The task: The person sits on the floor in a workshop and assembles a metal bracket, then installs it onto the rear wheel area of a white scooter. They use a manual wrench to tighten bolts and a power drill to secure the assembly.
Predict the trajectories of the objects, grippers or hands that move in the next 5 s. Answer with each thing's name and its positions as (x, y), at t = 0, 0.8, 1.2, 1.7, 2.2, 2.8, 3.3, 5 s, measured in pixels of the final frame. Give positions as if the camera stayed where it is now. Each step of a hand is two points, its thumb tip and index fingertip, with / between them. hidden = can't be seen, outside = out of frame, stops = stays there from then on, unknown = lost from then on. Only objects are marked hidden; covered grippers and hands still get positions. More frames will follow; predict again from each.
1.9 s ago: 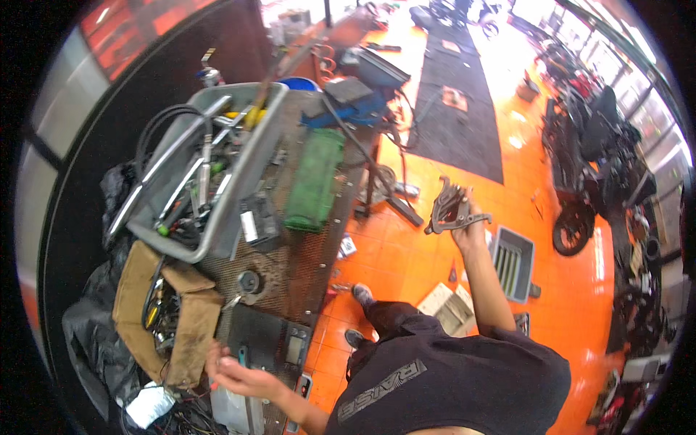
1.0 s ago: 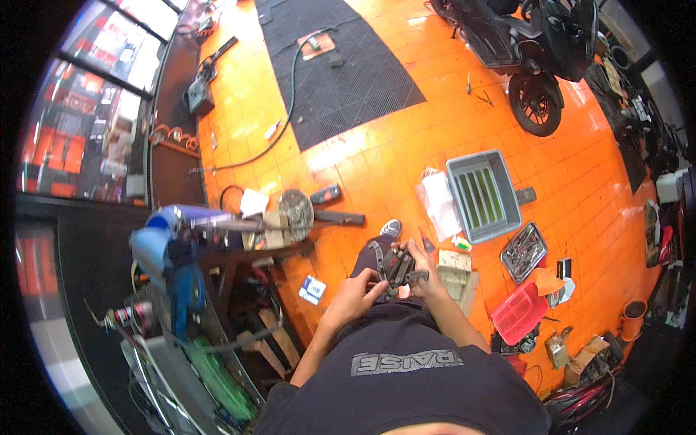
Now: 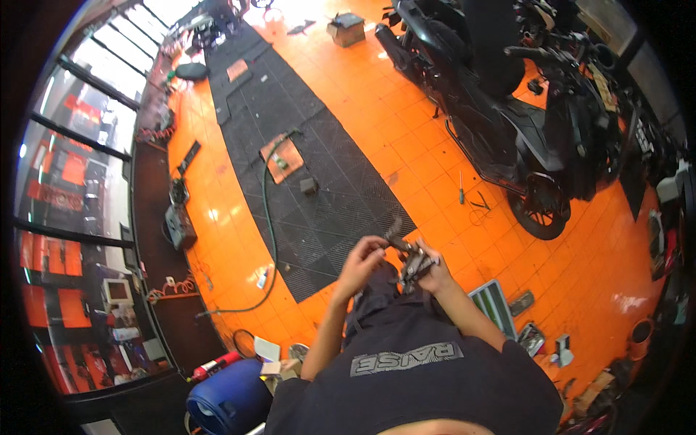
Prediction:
metal three-jaw gear puller: (411, 259) (352, 66) (318, 20) (297, 2) outside outside outside outside
left hand: (383, 253)/(385, 245) (341, 71)/(341, 70) (312, 28)/(313, 27) (290, 1)/(289, 0) outside outside outside outside
right hand: (423, 237)/(415, 248) (364, 60)/(358, 61) (323, 13)/(319, 16) outside/(300, 4) outside outside outside outside

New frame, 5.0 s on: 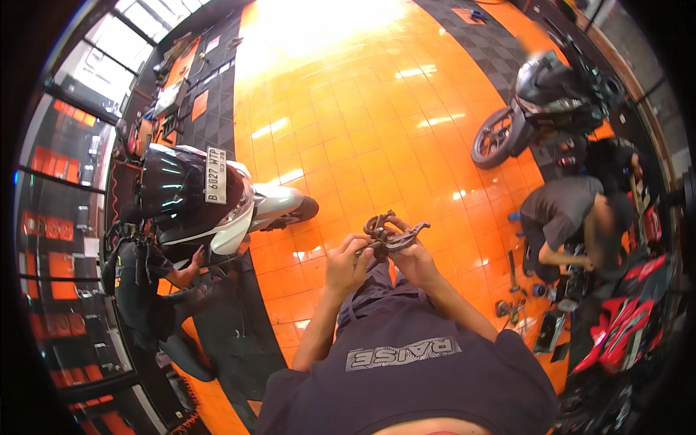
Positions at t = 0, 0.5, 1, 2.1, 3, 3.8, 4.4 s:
metal three-jaw gear puller: (389, 236) (327, 109) (280, 57) (193, 87) (149, 144) (160, 193) (178, 209)
left hand: (372, 247)/(369, 246) (306, 118)/(312, 119) (269, 64)/(271, 67) (186, 91)/(188, 94) (143, 158)/(146, 155) (157, 190)/(159, 192) (176, 213)/(178, 212)
right hand: (406, 248)/(389, 221) (354, 95)/(336, 104) (294, 48)/(287, 54) (194, 86)/(194, 90) (148, 145)/(150, 146) (162, 196)/(163, 197) (177, 211)/(182, 211)

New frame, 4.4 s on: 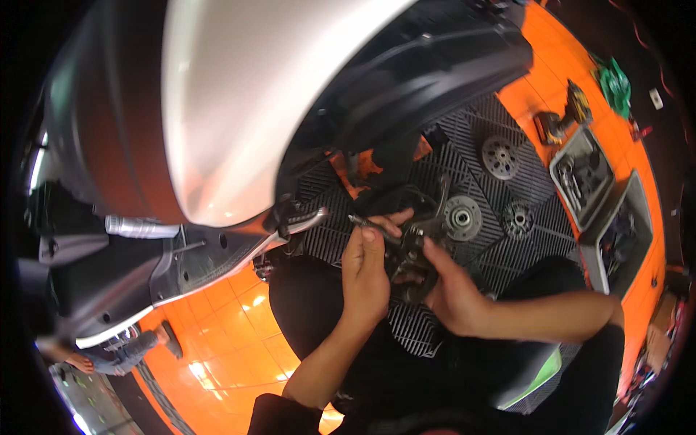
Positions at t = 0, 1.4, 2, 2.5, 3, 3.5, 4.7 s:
metal three-jaw gear puller: (410, 246) (420, 255) (424, 254) (431, 253) (423, 251) (421, 246) (429, 248)
left hand: (364, 225)/(394, 232) (382, 214)/(410, 234) (391, 215)/(417, 236) (399, 218)/(424, 237) (387, 214)/(414, 230) (378, 218)/(408, 221) (384, 213)/(409, 220)
right hand: (427, 235)/(405, 237) (455, 233)/(436, 220) (454, 202)/(440, 213) (449, 194)/(439, 208) (442, 200)/(442, 218) (452, 176)/(453, 166) (448, 214)/(438, 226)

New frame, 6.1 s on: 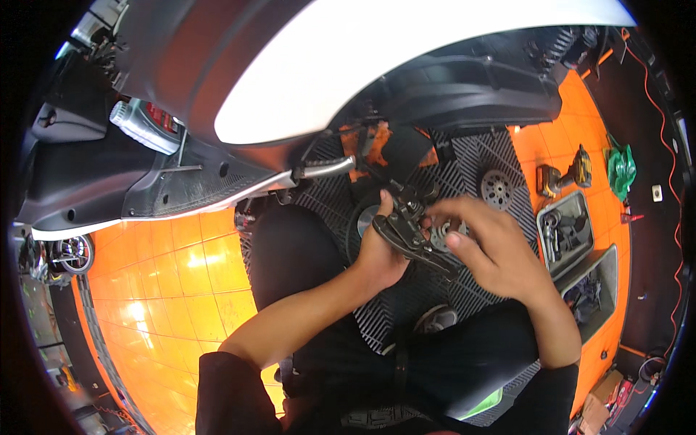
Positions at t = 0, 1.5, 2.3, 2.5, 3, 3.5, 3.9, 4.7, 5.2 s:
metal three-jaw gear puller: (411, 226) (464, 203) (475, 197) (475, 196) (477, 194) (486, 202) (492, 205) (459, 211) (429, 219)
left hand: (380, 192)/(417, 205) (430, 194)/(430, 178) (443, 212)/(446, 207) (448, 214)/(446, 207) (438, 205)/(430, 181) (467, 244)/(455, 204) (465, 252)/(456, 210) (410, 185)/(425, 186) (382, 185)/(388, 175)
right hand: (450, 237)/(443, 215) (482, 192)/(479, 185) (517, 172)/(504, 172) (517, 170)/(504, 170) (529, 168)/(512, 172) (547, 159)/(524, 166) (552, 158)/(527, 166) (497, 205)/(506, 194) (489, 209)/(469, 206)

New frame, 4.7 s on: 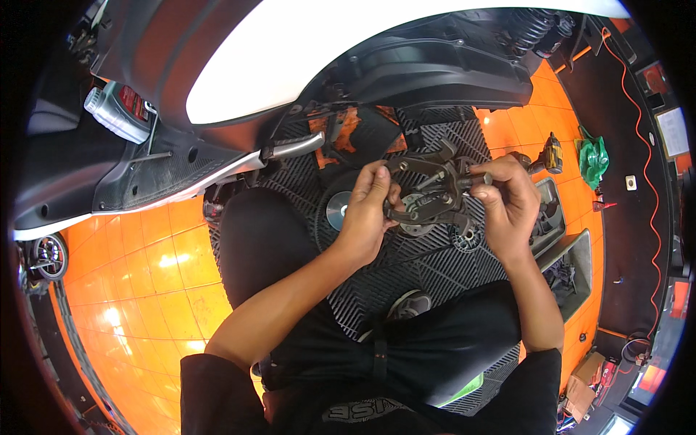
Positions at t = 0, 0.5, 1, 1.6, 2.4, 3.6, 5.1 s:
metal three-jaw gear puller: (431, 190) (401, 197) (374, 230) (357, 169) (342, 183) (366, 198) (401, 222)
left hand: (380, 167)/(395, 168) (353, 163)/(358, 154) (389, 263)/(386, 242) (334, 167)/(325, 153) (341, 148)/(323, 138) (363, 178)/(338, 159) (408, 224)/(393, 195)
right hand: (469, 182)/(477, 172) (460, 187)/(440, 186) (354, 192)/(345, 222) (377, 126)/(355, 127) (362, 165)/(340, 198) (376, 205)/(379, 187) (400, 246)/(402, 229)

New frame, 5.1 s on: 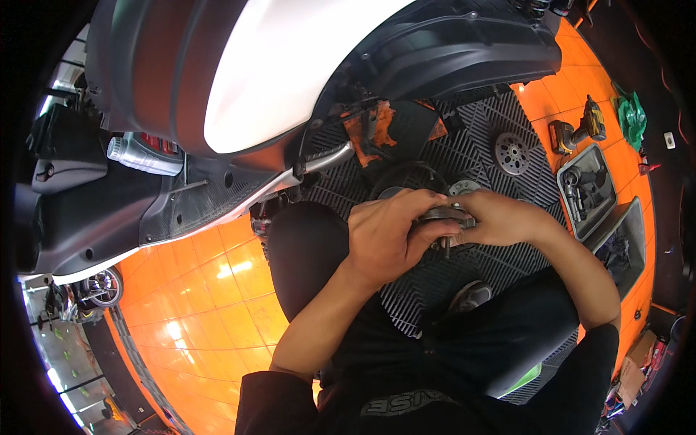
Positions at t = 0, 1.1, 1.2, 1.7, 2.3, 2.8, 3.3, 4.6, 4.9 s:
metal three-jaw gear puller: (448, 221) (442, 206) (441, 207) (432, 208) (405, 203) (396, 203) (394, 202) (404, 209) (406, 211)
left hand: (454, 226)/(434, 199) (438, 198)/(410, 175) (435, 198)/(408, 175) (420, 193)/(392, 173) (379, 193)/(355, 176) (353, 191)/(333, 172) (346, 201)/(325, 183) (369, 210)/(344, 188) (381, 217)/(350, 193)
right hand: (450, 244)/(451, 224) (452, 230)/(447, 215) (458, 233)/(449, 221) (448, 223)/(445, 207) (444, 185)/(442, 217) (438, 177)/(430, 213) (430, 186)/(416, 200) (439, 187)/(423, 205) (439, 202)/(431, 219)

